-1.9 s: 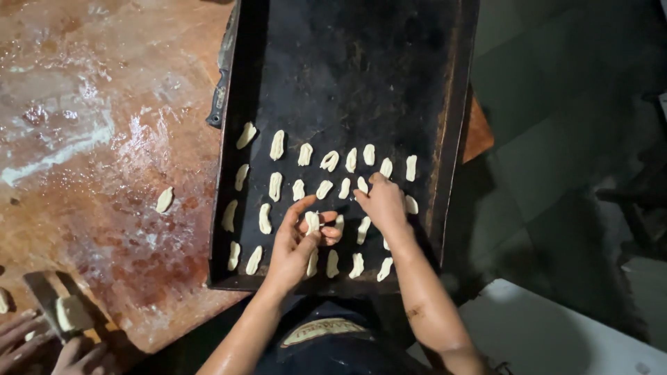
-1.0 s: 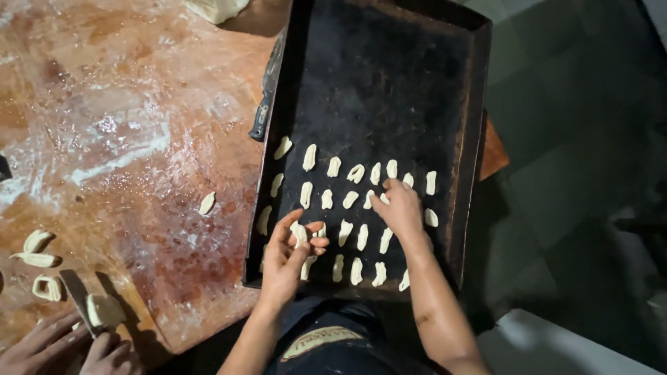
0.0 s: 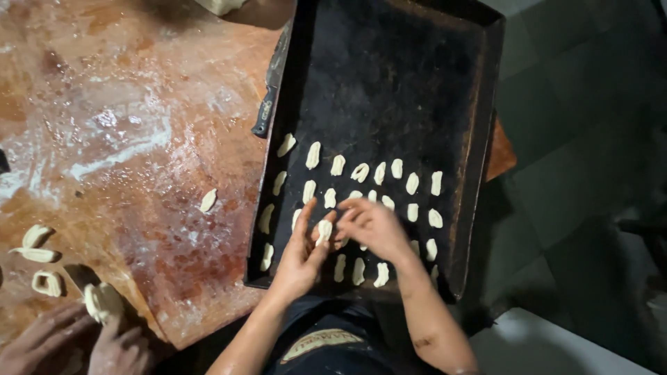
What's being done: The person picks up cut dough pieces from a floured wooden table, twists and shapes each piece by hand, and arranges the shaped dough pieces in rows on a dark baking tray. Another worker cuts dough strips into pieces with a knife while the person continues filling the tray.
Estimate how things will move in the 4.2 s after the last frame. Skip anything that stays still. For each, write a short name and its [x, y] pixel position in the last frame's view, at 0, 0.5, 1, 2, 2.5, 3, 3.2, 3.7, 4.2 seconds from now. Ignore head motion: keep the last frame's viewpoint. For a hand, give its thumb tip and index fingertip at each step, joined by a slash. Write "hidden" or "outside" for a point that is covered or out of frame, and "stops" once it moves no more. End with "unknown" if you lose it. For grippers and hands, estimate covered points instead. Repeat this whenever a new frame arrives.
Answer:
oblong dough piece: [323, 231] [328, 211] [304, 118] [285, 109] stops
left hand: [325, 241]/[313, 201] [328, 231]/[304, 178] [261, 238]/[219, 201] [253, 289]/[222, 269] [225, 316]/[210, 300] [207, 299]/[195, 292] [203, 301]/[191, 295] [184, 294]/[194, 283] [192, 275]/[176, 255]
right hand: [347, 217]/[351, 197] [330, 222]/[319, 201] [312, 113]/[309, 108] [288, 136]/[280, 118] [212, 182]/[197, 167] [120, 203]/[90, 185] [122, 218]/[108, 187] [121, 217]/[110, 183] [201, 275]/[179, 244]

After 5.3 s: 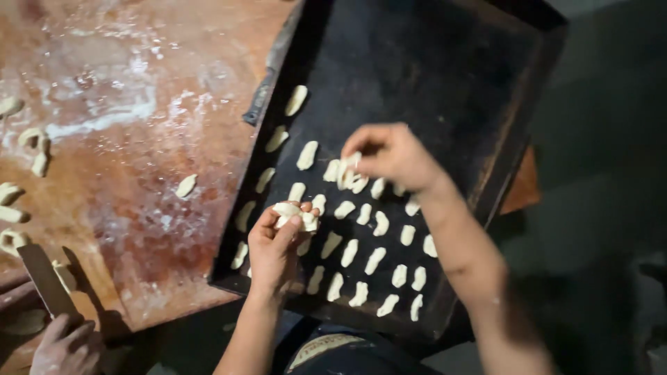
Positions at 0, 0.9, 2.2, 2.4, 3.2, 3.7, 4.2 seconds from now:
split dough piece: [348, 171] [304, 105] stops
oblong dough piece: [288, 211] [311, 208] [327, 123] stops
oblong dough piece: [308, 221] [302, 218] [328, 206] [349, 209] [353, 129] stops
left hand: [300, 217]/[300, 206] [309, 226]/[304, 192] [326, 232]/[311, 171] [336, 235]/[322, 166] [215, 309]/[182, 270] outside outside
right hand: [352, 166]/[345, 156] [315, 216]/[310, 196] [332, 219]/[331, 199] [347, 219]/[351, 199] [376, 114]/[379, 92] outside [10, 351]/outside

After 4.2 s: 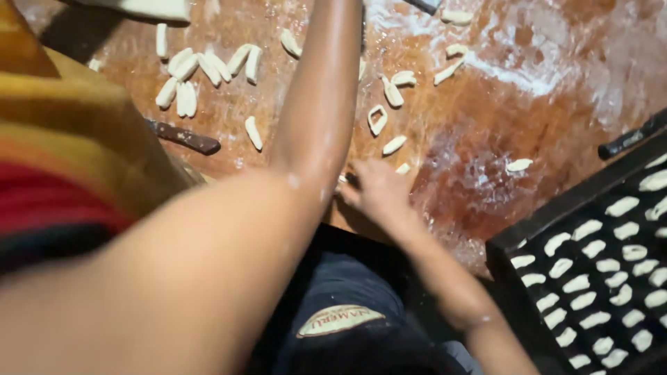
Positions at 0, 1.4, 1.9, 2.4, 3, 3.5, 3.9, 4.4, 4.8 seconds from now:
oblong dough piece: hidden hidden [318, 191] [479, 229] [609, 241] outside stops
oblong dough piece: hidden [323, 168] [332, 196] [539, 270] outside outside outside outside outside
oblong dough piece: hidden hidden hidden hidden hidden hidden hidden [369, 66] outside
left hand: [270, 244]/[268, 227] [301, 178]/[299, 159] [318, 191]/[311, 173] [460, 232]/[462, 201] [651, 249]/[662, 245] [594, 224]/[642, 215] [282, 90]/[277, 74] [355, 8]/outside unknown
right hand: [345, 184]/[354, 166] [322, 176]/[331, 157] [330, 203]/[333, 187] [506, 263]/[509, 250] [644, 265]/[666, 254] outside [379, 70]/[370, 51] [370, 95]/[370, 82] outside

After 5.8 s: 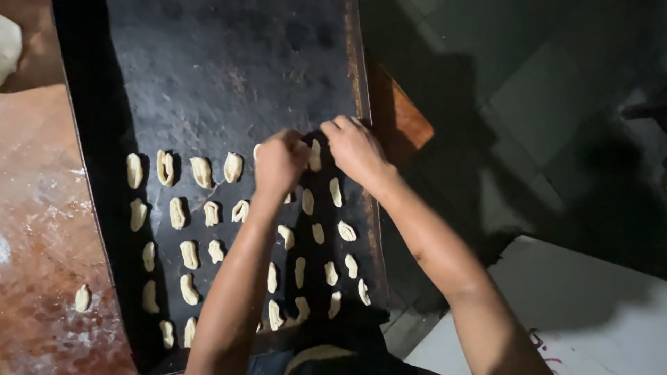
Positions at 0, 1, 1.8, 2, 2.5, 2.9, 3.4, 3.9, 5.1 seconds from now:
split dough piece: [280, 165] [246, 203] [225, 202] [202, 179] [185, 112] [165, 92] [101, 132] stops
oblong dough piece: hidden hidden hidden hidden hidden outside outside hidden [190, 150]
left hand: [301, 147]/[295, 137] [246, 197]/[245, 187] [210, 207]/[210, 188] [182, 199]/[177, 163] [26, 297]/outside outside/[27, 372] outside outside [159, 143]/[160, 130]
right hand: [333, 142]/[325, 130] [328, 148]/[325, 147] [301, 159]/[286, 145] [198, 188]/[184, 165] [167, 108]/[174, 99] [145, 88]/[157, 74] outside outside [193, 155]/[180, 133]

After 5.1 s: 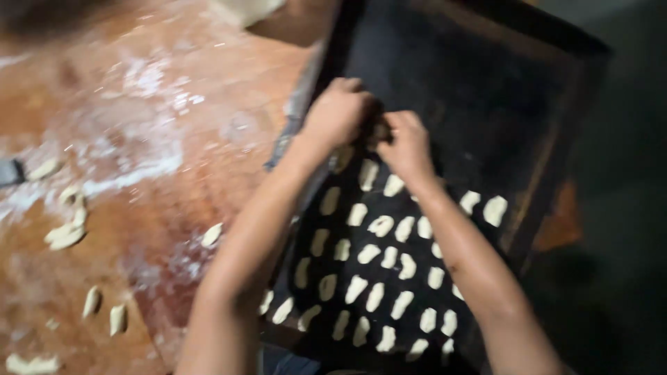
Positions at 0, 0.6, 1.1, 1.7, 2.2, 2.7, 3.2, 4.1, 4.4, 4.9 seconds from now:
oblong dough piece: [379, 132] [373, 117] stops
oblong dough piece: hidden outside [65, 332] [236, 236] [430, 128] [432, 134] stops
slim dough piece: [92, 302] [92, 302] [155, 264] [463, 157] [459, 129] [469, 140] stops
oblong dough piece: hidden outside outside outside outside outside [88, 360] [347, 200] [471, 123] [507, 168]
slim dough piece: [118, 319] [118, 319] [118, 319] [118, 319] [118, 319] [118, 319] [155, 360] [521, 150] [523, 154] hidden
left hand: [360, 115]/[368, 104] [52, 338]/[47, 329] [84, 315]/[66, 321] [200, 242]/[172, 230] [433, 129]/[432, 117] [171, 327]/[161, 317] [104, 354]/[94, 366] [487, 148]/[487, 135] [485, 142]/[482, 138] [275, 229]/[271, 217]
right hand: [382, 138]/[384, 115] [105, 280]/[90, 273] [165, 271]/[166, 255] [461, 161]/[466, 149] [451, 134]/[462, 137] [204, 286]/[195, 272] [167, 354]/[165, 345] [505, 153]/[523, 142] [513, 155]/[520, 145] [484, 154]/[473, 140]

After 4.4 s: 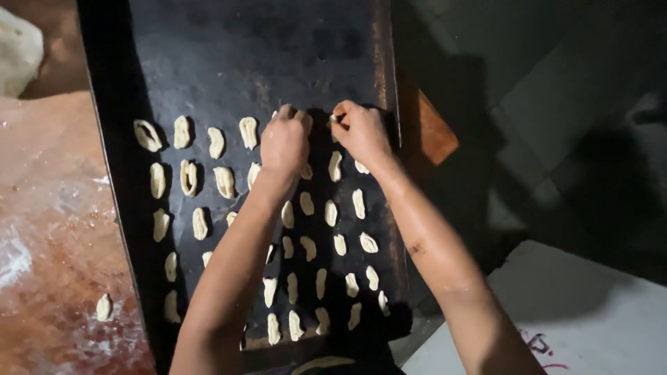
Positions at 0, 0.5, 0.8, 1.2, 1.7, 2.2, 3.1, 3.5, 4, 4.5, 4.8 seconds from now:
oblong dough piece: [276, 115] [320, 138] stops
slim dough piece: [335, 121] hidden hidden hidden hidden [367, 151] stops
oblong dough piece: hidden hidden outside outside outside [214, 346] [401, 150] hidden hidden hidden hidden
oblong dough piece: hidden hidden outside outside outside outside hidden hidden [41, 115] stops
left hand: [305, 122]/[302, 119] [140, 270]/[131, 262] outside outside outside outside [160, 71]/[142, 69] [185, 79]/[186, 85] outside outside outside
right hand: [333, 123]/[335, 113] [312, 131]/[297, 123] [327, 97]/[308, 82] [133, 208]/[121, 195] outside [259, 309]/[263, 291] [391, 132]/[407, 121] [389, 160]/[400, 136] outside outside outside

